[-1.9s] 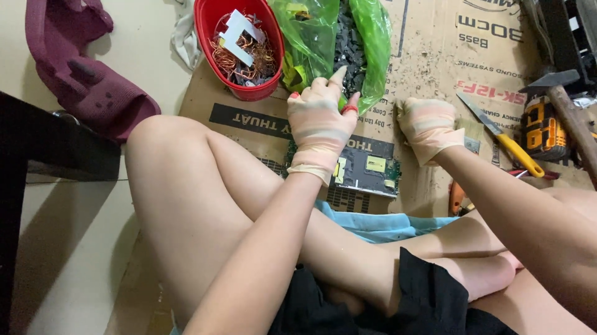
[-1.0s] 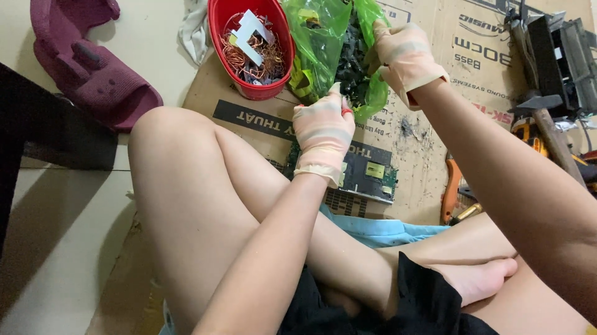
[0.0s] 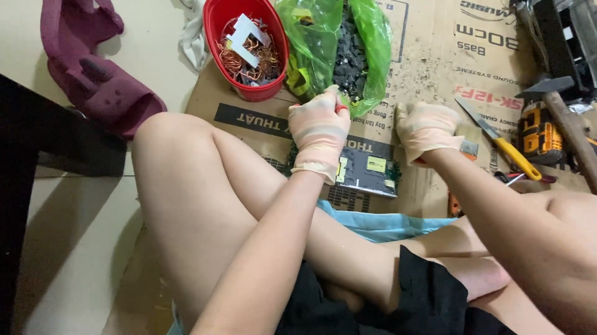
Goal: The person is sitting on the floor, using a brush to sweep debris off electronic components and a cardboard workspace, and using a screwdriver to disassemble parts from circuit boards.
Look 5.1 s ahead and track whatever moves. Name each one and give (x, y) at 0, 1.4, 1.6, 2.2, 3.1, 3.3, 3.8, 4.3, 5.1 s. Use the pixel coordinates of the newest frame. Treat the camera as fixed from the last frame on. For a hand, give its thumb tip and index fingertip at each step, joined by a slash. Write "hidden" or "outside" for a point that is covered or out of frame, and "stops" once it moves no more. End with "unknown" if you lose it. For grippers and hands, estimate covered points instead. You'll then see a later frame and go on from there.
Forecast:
left hand: (339, 102)/(337, 99) (337, 107)/(337, 104) (338, 109)/(337, 111) (342, 107)/(340, 105) (338, 110)/(336, 114) (337, 109)/(332, 113) (342, 106)/(340, 107) (343, 107)/(342, 105) (338, 110)/(337, 110)
right hand: (397, 106)/(413, 116) (377, 34)/(374, 68) (364, 70)/(362, 70) (414, 106)/(426, 115) (387, 74)/(378, 79) (340, 72)/(351, 66) (415, 108)/(421, 114) (391, 101)/(406, 110) (395, 74)/(396, 61)

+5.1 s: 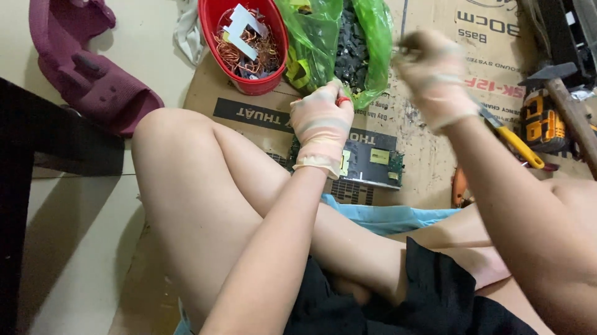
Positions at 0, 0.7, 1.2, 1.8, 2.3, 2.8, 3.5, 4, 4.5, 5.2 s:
left hand: (340, 100)/(339, 100) (342, 96)/(341, 88) (341, 94)/(340, 86) (338, 99)/(338, 101) (343, 95)/(342, 89) (342, 96)/(342, 90) (340, 94)/(341, 92) (335, 94)/(338, 81) (334, 95)/(336, 88) (335, 97)/(337, 93)
right hand: (398, 60)/(400, 46) (404, 119)/(414, 119) (383, 77)/(384, 90) (367, 63)/(363, 57) (410, 110)/(427, 117) (407, 126)/(414, 128) (393, 59)/(386, 70) (375, 61)/(377, 49) (387, 6)/(384, 3) outside

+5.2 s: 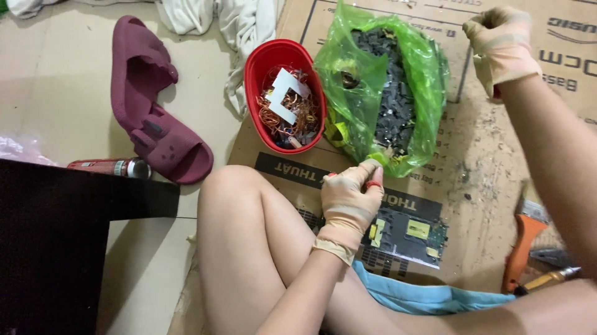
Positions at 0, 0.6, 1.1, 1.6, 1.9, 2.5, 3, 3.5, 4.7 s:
left hand: (376, 172)/(379, 167) (376, 174)/(379, 165) (374, 173)/(374, 166) (377, 172)/(377, 166) (376, 173)/(376, 167) (382, 185)/(381, 174) (385, 193)/(384, 180) (384, 187)/(384, 175) (388, 192)/(387, 179)
right hand: (468, 27)/(469, 26) (450, 50)/(453, 46) (429, 43)/(444, 46) (422, 69)/(426, 65) (416, 109)/(423, 105) (457, 186)/(470, 177) (452, 171)/(462, 169) (422, 109)/(425, 108) (451, 185)/(461, 166)

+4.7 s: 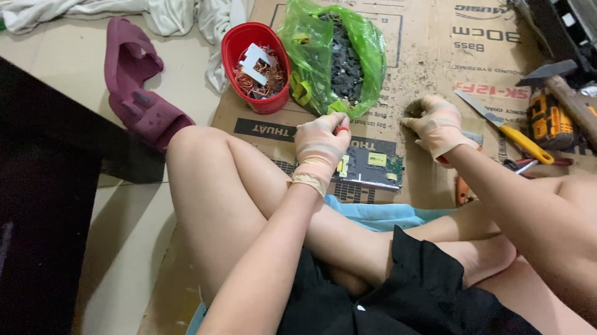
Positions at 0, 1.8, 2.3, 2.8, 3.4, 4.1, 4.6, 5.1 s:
left hand: (347, 123)/(346, 117) (325, 63)/(340, 60) (327, 18)/(390, 23) (368, 127)/(396, 136) (347, 160)/(432, 147) (384, 172)/(406, 174) (393, 180)/(406, 171) (358, 187)/(354, 138)
right hand: (404, 128)/(409, 112) (402, 1)/(367, 14) (452, 91)/(440, 94) (498, 132)/(486, 137) (495, 137)/(488, 142) (487, 143)/(479, 148) (487, 143)/(478, 146) (495, 152)/(505, 130)

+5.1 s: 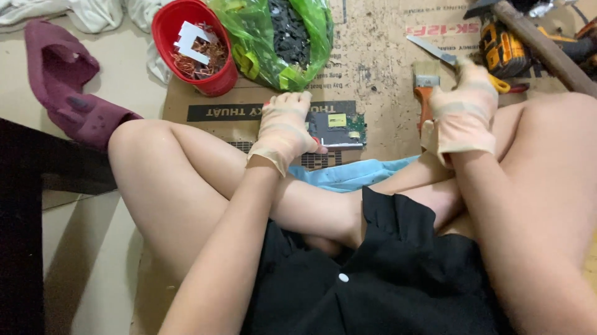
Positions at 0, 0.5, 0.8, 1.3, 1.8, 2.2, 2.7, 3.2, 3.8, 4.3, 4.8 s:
green circuit board with grey metal plate: (313, 129) (310, 132) (312, 131) (307, 114) (311, 118) stops
screwdriver with amber handle: (480, 105) (480, 105) (480, 105) (480, 105) hidden hidden hidden (415, 109) (404, 123) (402, 130) (399, 125)
left hand: (321, 153)/(307, 104) (322, 157)/(313, 115) (323, 149)/(313, 115) (322, 131)/(305, 97) (324, 133)/(313, 97) (325, 134)/(313, 99) (328, 133)/(313, 98) (331, 138)/(313, 105) (347, 139)/(322, 89) (331, 140)/(324, 112) (338, 124)/(318, 101)
right hand: (445, 90)/(452, 66) (462, 98)/(473, 99) (426, 89)/(434, 80) (386, 98)/(386, 90) (414, 89)/(419, 62) (422, 72)/(437, 65) (419, 89)/(430, 86) (391, 97)/(388, 106) (405, 132)/(399, 140) (399, 130)/(395, 141) (400, 123)/(398, 135)

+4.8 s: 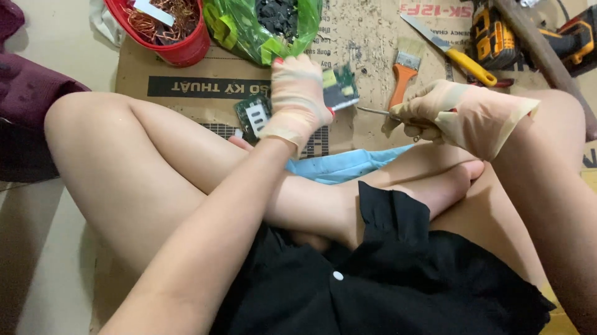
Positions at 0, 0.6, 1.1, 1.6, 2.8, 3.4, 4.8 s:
green circuit board with grey metal plate: (297, 101) (297, 107) (301, 110) stops
screwdriver with amber handle: (396, 115) (372, 79) (388, 97) (390, 105) (430, 95) (432, 95) (423, 86)
left hand: (326, 106)/(307, 79) (343, 94)/(305, 67) outside (220, 52)/(212, 53) (372, 145)/(367, 156) (406, 114)/(395, 115) (353, 88)/(345, 78)
right hand: (396, 113)/(393, 125) (375, 72)/(368, 88) (394, 88)/(382, 103) (382, 108)/(382, 112) (431, 78)/(425, 90) (438, 76)/(426, 89) (422, 52)/(412, 74)

